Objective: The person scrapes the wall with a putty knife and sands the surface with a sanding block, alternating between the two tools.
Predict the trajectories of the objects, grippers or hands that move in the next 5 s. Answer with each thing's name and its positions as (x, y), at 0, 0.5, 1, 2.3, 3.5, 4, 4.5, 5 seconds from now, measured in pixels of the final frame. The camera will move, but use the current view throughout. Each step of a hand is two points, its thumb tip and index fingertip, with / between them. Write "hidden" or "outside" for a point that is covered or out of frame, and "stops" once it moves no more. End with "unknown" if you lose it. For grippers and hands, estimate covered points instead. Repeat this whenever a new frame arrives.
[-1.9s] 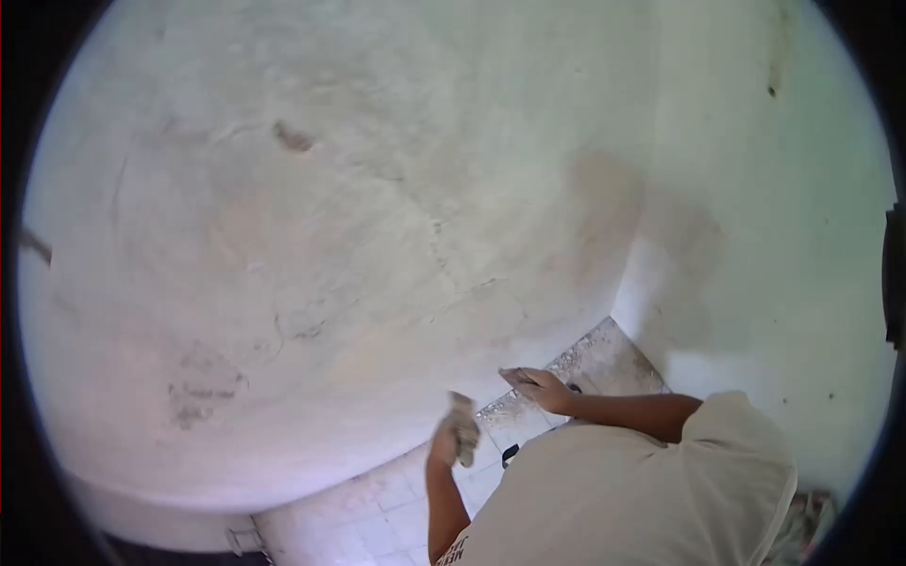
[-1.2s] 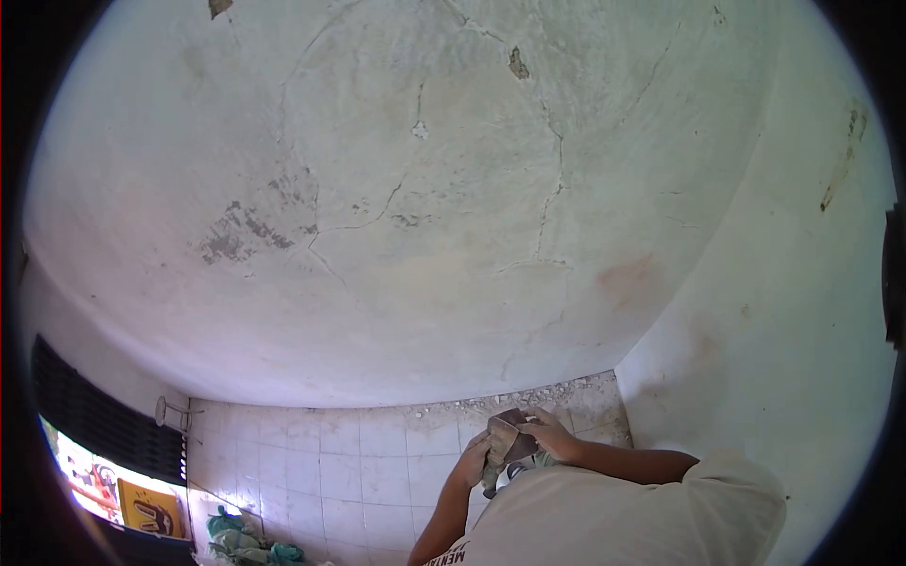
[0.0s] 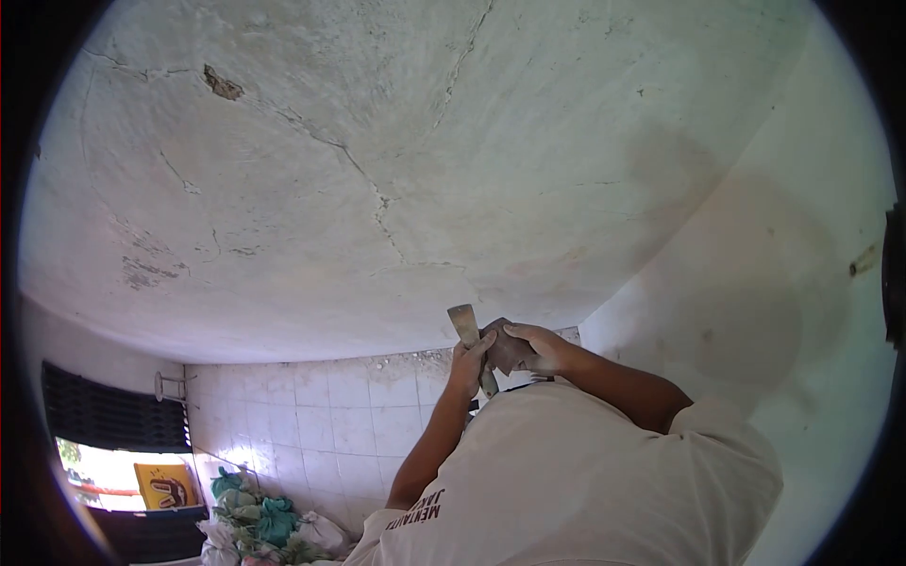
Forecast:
putty knife: (473, 347) (483, 331) (466, 353) (449, 376) (447, 370) stops
brown sanding pad: (507, 347) (516, 311) (517, 296) (521, 288) (518, 296) (518, 304) (522, 289) (522, 293)
left hand: (494, 332)/(494, 337) (504, 318)/(491, 307) (482, 339)/(471, 328) (460, 359)/(451, 351) (458, 353)/(448, 346) stops
right hand: (509, 327)/(494, 334) (515, 292)/(506, 294) (518, 276)/(509, 279) (520, 270)/(510, 266) (518, 276)/(511, 277) (517, 286)/(509, 282) (522, 270)/(513, 271) (524, 273)/(515, 274)

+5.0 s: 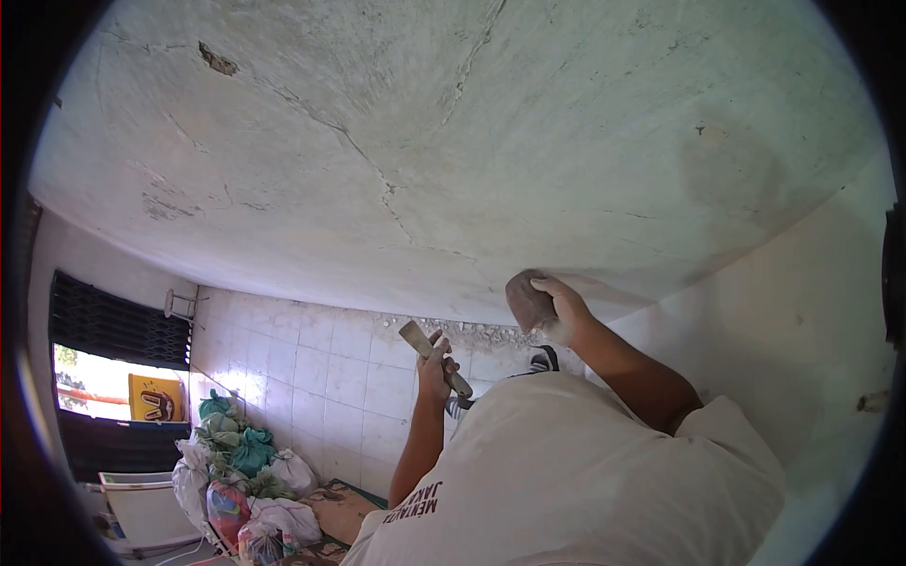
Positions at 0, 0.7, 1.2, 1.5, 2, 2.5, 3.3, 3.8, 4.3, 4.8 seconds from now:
putty knife: (433, 357) (426, 353) (333, 300) (274, 252) (283, 238) (281, 237) (288, 239) (295, 240) stops
brown sanding pad: (529, 300) (530, 296) (529, 294) (533, 297) (530, 295) (529, 296) (585, 281) (564, 286) (548, 284) (523, 287)
left hand: (446, 342)/(440, 333) (440, 338)/(437, 326) (352, 287)/(349, 271) (296, 240)/(296, 237) (308, 229)/(308, 226) (310, 233)/(311, 228) (318, 234)/(317, 232) (325, 239)/(323, 237) stops
right hand: (536, 280)/(528, 278) (534, 274)/(527, 273) (533, 277)/(526, 273) (537, 281)/(532, 276) (536, 279)/(534, 273) (541, 287)/(540, 276) (581, 273)/(609, 270) (564, 287)/(580, 273) (544, 289)/(558, 274) (522, 289)/(534, 275)

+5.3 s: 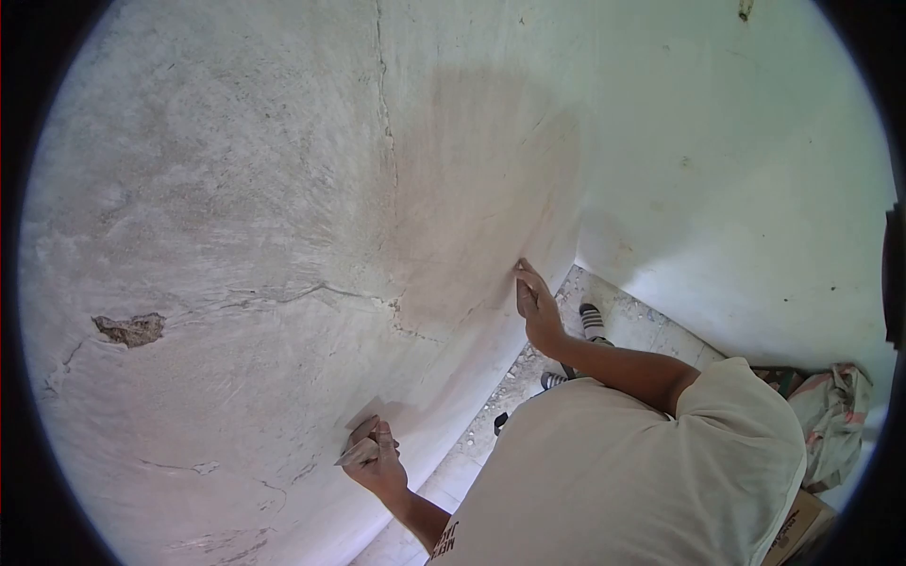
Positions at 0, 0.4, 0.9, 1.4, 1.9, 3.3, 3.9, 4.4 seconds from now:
putty knife: (365, 450) (367, 450) (367, 448) (366, 448) (366, 448) (368, 444) (368, 443) (381, 432)
brown sanding pad: (524, 290) (533, 262) (540, 253) (539, 272) (524, 288) (553, 240) (554, 240) (535, 335)
left hand: (381, 422)/(375, 423) (384, 425)/(378, 422) (384, 425)/(378, 420) (382, 423)/(378, 421) (382, 422)/(378, 423) (386, 423)/(385, 424) (386, 423)/(386, 424) (411, 419)/(406, 419)
right hand: (525, 287)/(517, 271) (534, 260)/(527, 242) (543, 248)/(537, 234) (538, 273)/(531, 257) (525, 292)/(517, 271) (561, 219)/(554, 210) (560, 220)/(554, 212) (535, 321)/(529, 311)

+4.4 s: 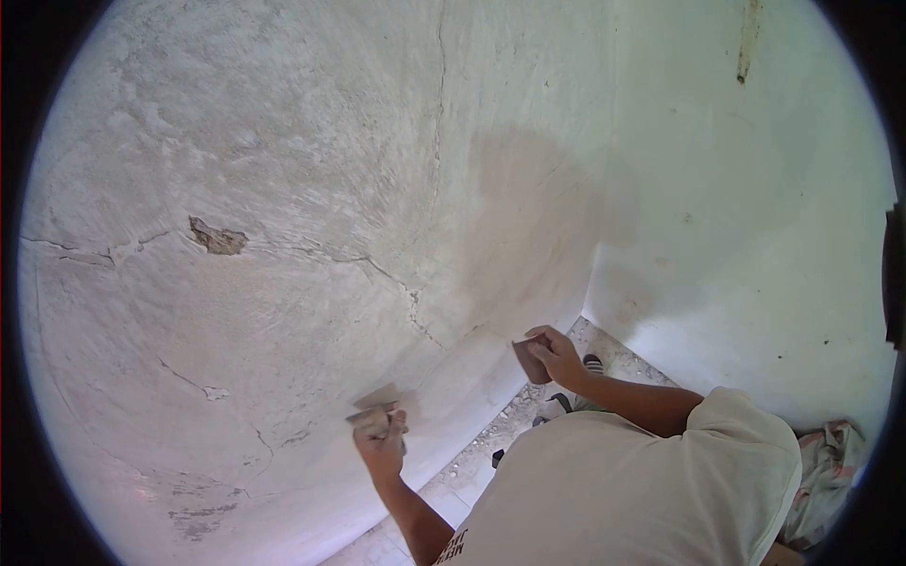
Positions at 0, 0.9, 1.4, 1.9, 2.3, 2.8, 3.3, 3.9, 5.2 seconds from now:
putty knife: (375, 422) (538, 359) (553, 382) (577, 363) (579, 268) (604, 135) (605, 140) stops
brown sanding pad: (531, 359) (575, 344) (564, 355) (585, 359) (584, 350) (574, 372) (567, 337) (537, 298) (533, 291)
left hand: (406, 415)/(401, 414) (550, 336)/(544, 333) (553, 358)/(545, 355) (580, 354)/(577, 355) (588, 345)/(578, 341) (553, 367)/(551, 366) (544, 337)/(552, 330) (526, 302)/(526, 296) (546, 261)/(521, 292)
right hand: (532, 347)/(528, 337) (575, 324)/(571, 322) (575, 336)/(561, 321) (577, 354)/(581, 352) (577, 253)/(573, 259) (595, 109)/(588, 115) (593, 115)/(590, 125) (594, 117)/(590, 128) (593, 123)/(591, 133)

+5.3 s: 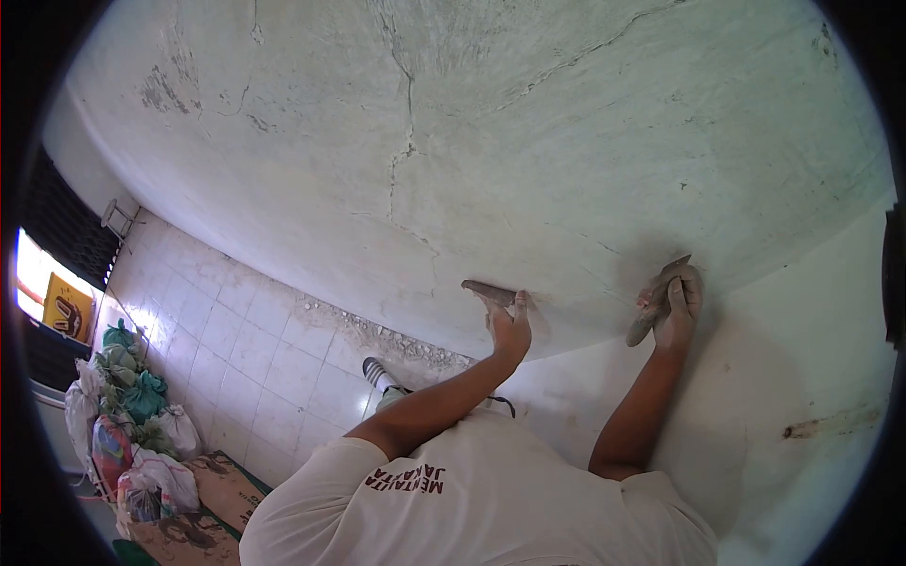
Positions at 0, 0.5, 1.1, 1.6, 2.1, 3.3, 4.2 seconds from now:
putty knife: (658, 300) (657, 300) (658, 299) (658, 299) (658, 300) (655, 303) (515, 316)
brown sanding pad: (490, 293) (473, 286) (465, 296) (470, 293) (492, 292) (486, 296) (510, 361)
left hand: (522, 293)/(483, 283) (474, 274)/(475, 281) (454, 282)/(464, 282) (461, 288)/(464, 284) (492, 293)/(492, 278) (483, 292)/(486, 281) (480, 361)/(505, 357)
right hand: (678, 277)/(667, 277) (678, 277)/(667, 278) (678, 275)/(667, 278) (680, 277)/(668, 278) (679, 277)/(668, 277) (676, 278)/(665, 279) (526, 304)/(525, 307)

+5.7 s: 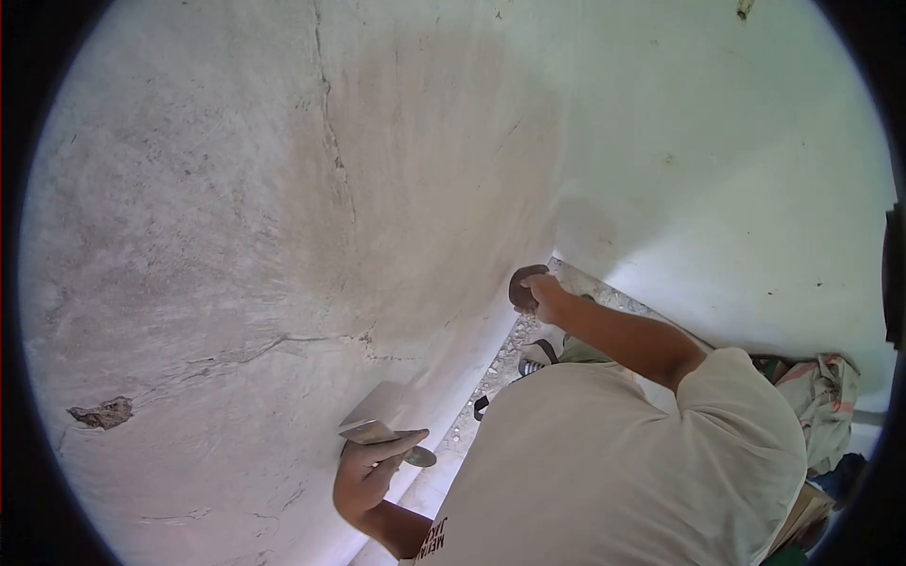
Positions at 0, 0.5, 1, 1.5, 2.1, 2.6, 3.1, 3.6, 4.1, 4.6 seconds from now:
putty knife: (388, 444) (387, 448) (385, 446) (388, 459) (360, 500) (351, 449) stops
brown sanding pad: (527, 287) (506, 282) (507, 283) (507, 281) (557, 196) (541, 204) (537, 240) stops
left hand: (406, 461)/(422, 433) (410, 468)/(429, 452) (407, 466)/(423, 443) (406, 480)/(419, 463) (393, 516)/(387, 495) (338, 468)/(356, 459) (331, 467)/(356, 466) (326, 472)/(356, 473) (328, 472)/(357, 477) (330, 473)/(363, 472)
right hand: (519, 282)/(525, 274) (492, 279)/(496, 274) (499, 283)/(498, 273) (508, 276)/(509, 270) (557, 213)/(548, 176) (543, 224)/(537, 196) (530, 230)/(530, 235) (528, 225)/(525, 228) (525, 220)/(521, 225) (529, 226)/(526, 231)

